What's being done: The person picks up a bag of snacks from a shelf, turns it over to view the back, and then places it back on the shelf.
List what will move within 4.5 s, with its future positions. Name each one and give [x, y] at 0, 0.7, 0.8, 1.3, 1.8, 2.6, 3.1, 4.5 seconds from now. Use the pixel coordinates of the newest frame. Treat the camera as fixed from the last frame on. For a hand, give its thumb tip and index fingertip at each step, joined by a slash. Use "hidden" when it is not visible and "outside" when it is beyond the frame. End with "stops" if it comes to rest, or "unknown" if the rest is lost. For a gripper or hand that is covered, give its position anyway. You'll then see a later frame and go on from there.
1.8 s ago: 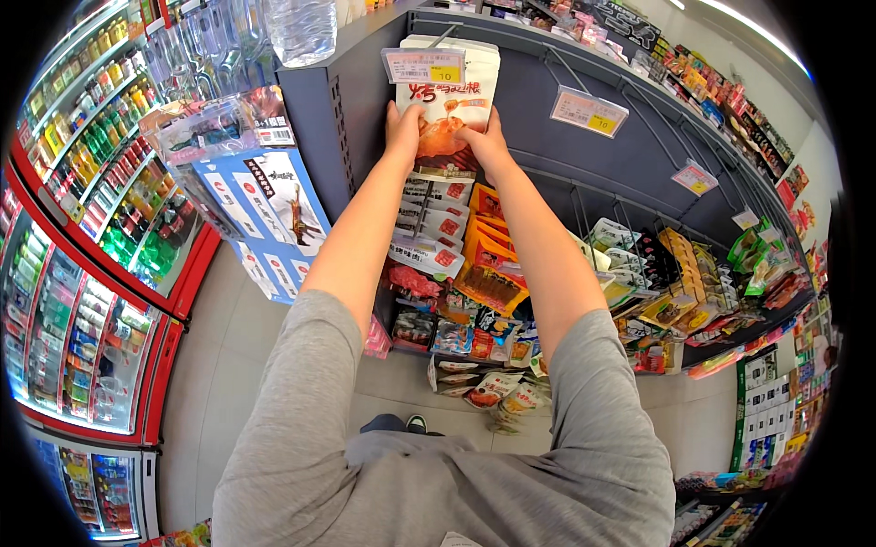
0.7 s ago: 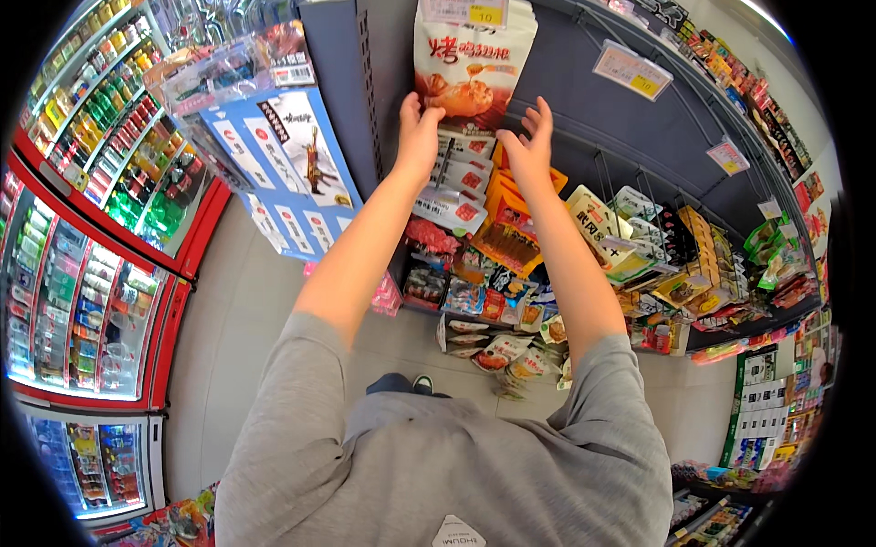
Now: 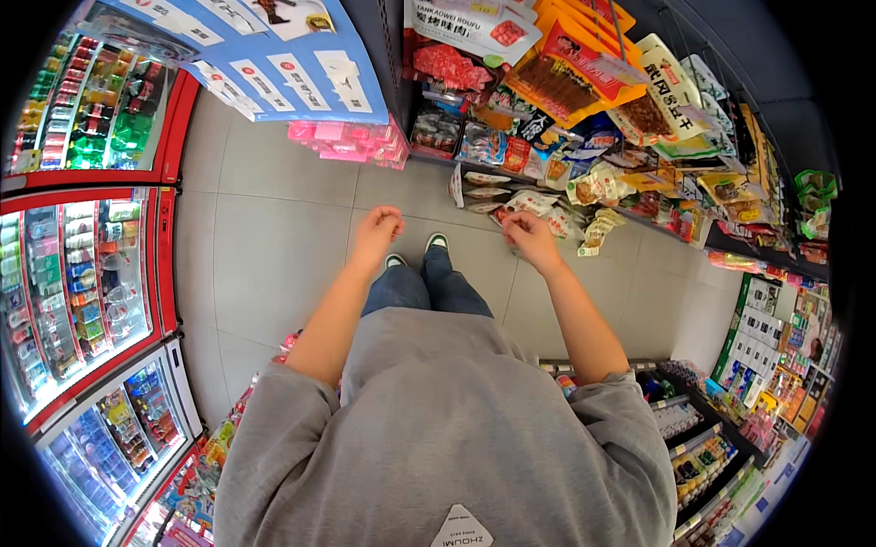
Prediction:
white and red chicken wing snack pouch: [457, 185] [457, 185] [457, 185] [454, 186] [442, 216] [558, 219] [636, 163] outside
left hand: [395, 212]/[399, 209] [397, 249]/[400, 249] [399, 241]/[403, 242] [398, 245]/[401, 243] [413, 224]/[413, 214] [489, 203]/[486, 187] [620, 139]/[592, 74] [463, 15]/[504, 5]
right hand: [508, 221]/[505, 222] [482, 238]/[484, 241] [479, 225]/[482, 229] [462, 201]/[466, 204] [463, 214]/[465, 217] [640, 176]/[638, 179] [679, 217]/[637, 150] [638, 140]/[632, 71]

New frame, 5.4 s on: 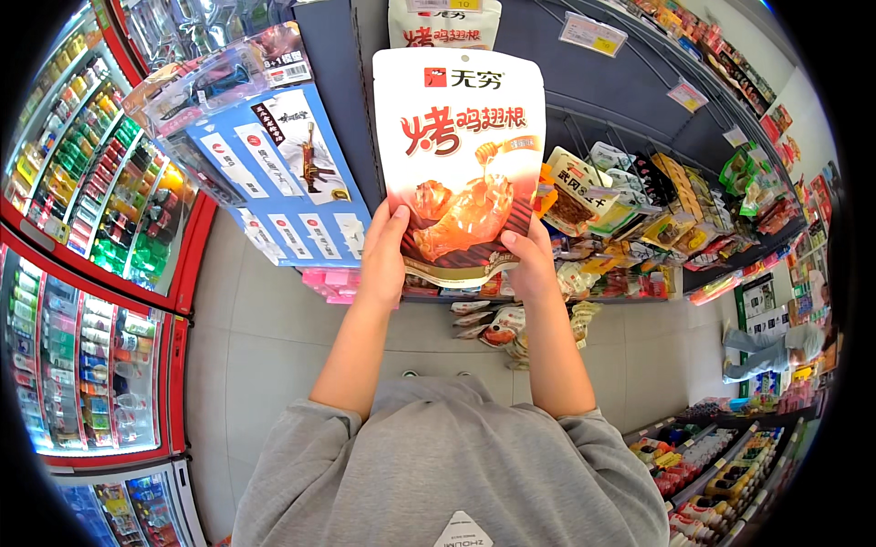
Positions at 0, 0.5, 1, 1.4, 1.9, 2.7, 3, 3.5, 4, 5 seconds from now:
white and red chicken wing snack pouch: [460, 167] [456, 168] [451, 169] [447, 168] [443, 167] [440, 158] [440, 145] [440, 120] stops
left hand: [401, 202]/[415, 184] [399, 203]/[412, 184] [396, 202]/[409, 183] [391, 198]/[405, 182] [417, 221]/[406, 186] [420, 218]/[403, 178] [421, 210]/[399, 164] [417, 185]/[398, 137] [415, 187]/[396, 137] [420, 192]/[395, 145]
right hand: [503, 229]/[497, 195] [510, 223]/[499, 194] [507, 218]/[494, 190] [487, 225]/[488, 189] [471, 230]/[482, 193] [471, 224]/[480, 181] [471, 213]/[482, 169] unknown

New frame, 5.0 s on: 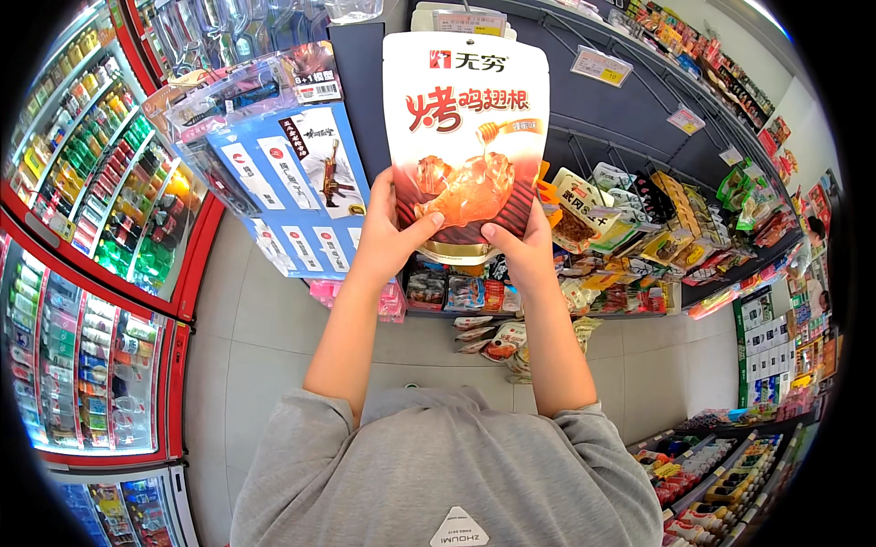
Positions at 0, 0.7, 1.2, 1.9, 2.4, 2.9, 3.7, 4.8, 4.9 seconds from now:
white and red chicken wing snack pouch: [464, 146] [488, 147] [468, 152] [438, 173] [440, 165] [450, 166] [442, 170] stops
left hand: [442, 210]/[418, 165] [479, 247]/[447, 186] [475, 241]/[438, 186] [412, 221]/[424, 191] [384, 215]/[424, 194] [379, 215]/[427, 196] [369, 212]/[417, 189] [369, 211]/[409, 190] unknown
right hand: [486, 224]/[501, 179] [479, 229]/[511, 191] [458, 258]/[480, 204] [474, 260]/[485, 216] [507, 224]/[512, 194] [507, 223]/[515, 185] [509, 226]/[510, 188] stops

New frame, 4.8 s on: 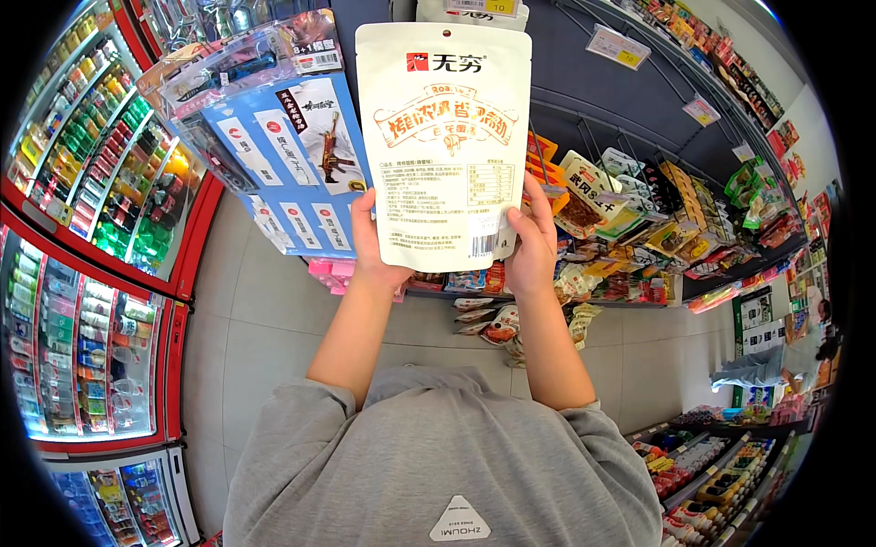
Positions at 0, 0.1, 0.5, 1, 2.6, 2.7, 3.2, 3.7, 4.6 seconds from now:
right hand: [513, 208]/[517, 168] [514, 208]/[516, 168] [512, 206]/[511, 172] [510, 206]/[507, 173] [515, 207]/[510, 178] [510, 211]/[508, 182] [510, 212]/[506, 188] [511, 208]/[512, 180] [469, 230]/[489, 181]

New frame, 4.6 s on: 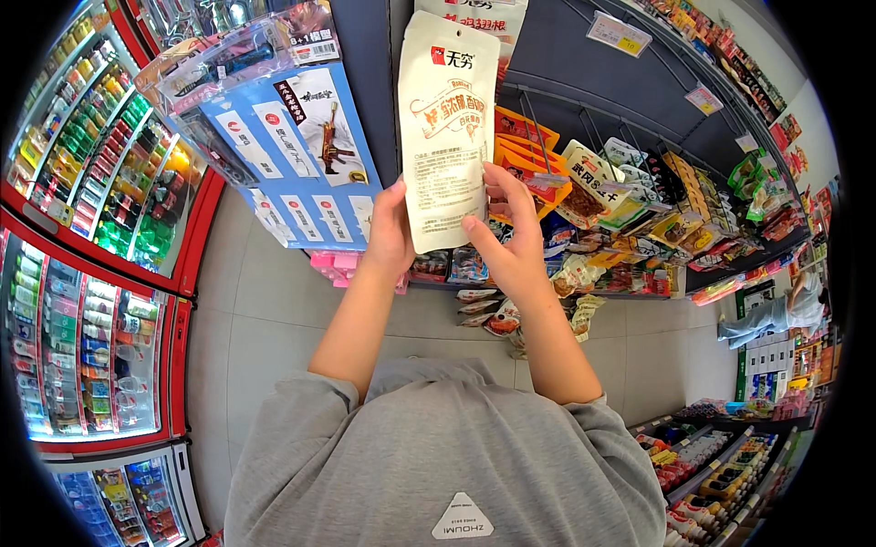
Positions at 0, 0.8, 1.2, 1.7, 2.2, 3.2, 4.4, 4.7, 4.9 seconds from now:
white and red chicken wing snack pouch: [446, 134] [469, 162] [488, 137] [488, 145] [470, 150] [471, 142] [474, 91] stops
left hand: [398, 176]/[434, 159] [463, 197]/[448, 154] [457, 193]/[453, 159] [436, 170]/[435, 156] [434, 170]/[439, 166] [433, 158]/[434, 155] [440, 99]/[444, 97] stops
right hand: [471, 219]/[490, 169] [470, 227]/[494, 162] [526, 206]/[517, 157] [563, 206]/[530, 165] [547, 207]/[511, 171] [505, 194]/[501, 166] [515, 38]/outside [515, 42]/outside [518, 61]/[531, 8]

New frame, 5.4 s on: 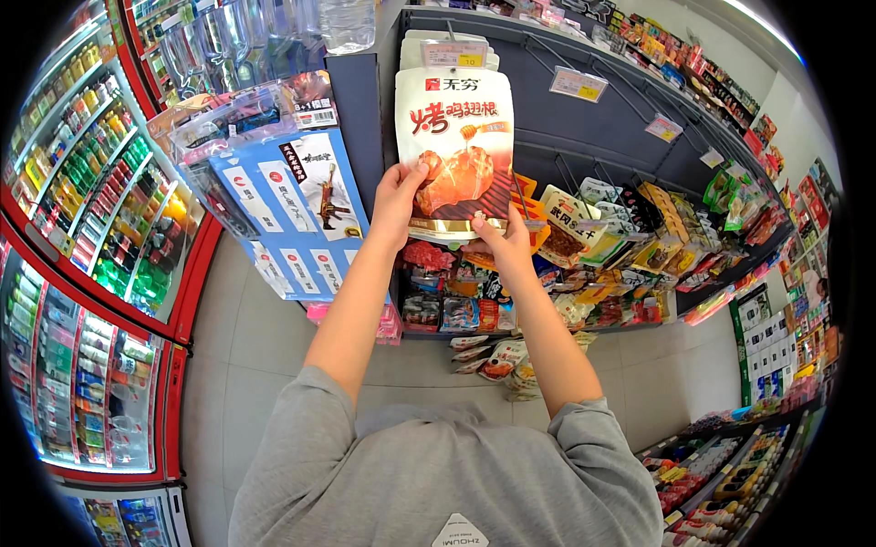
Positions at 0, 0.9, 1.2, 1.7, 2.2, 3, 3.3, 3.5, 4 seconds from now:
white and red chicken wing snack pouch: [456, 153] [448, 112] [449, 110] [449, 110] [449, 110] hidden hidden hidden hidden
left hand: [424, 163]/[424, 163] [434, 175]/[412, 153] [433, 181]/[411, 159] [406, 264]/[404, 257] [411, 354]/[412, 355] [479, 393]/[480, 391] [449, 391]/[450, 389] [443, 391]/[442, 391] [462, 378]/[459, 372]
right hand: [476, 214]/[489, 193] [466, 167]/[474, 170] [472, 176]/[485, 175] [508, 292]/[504, 296] [510, 365]/[508, 369] [568, 372]/[565, 374] [555, 390]/[554, 392] [528, 395]/[527, 395] [500, 369]/[499, 358]

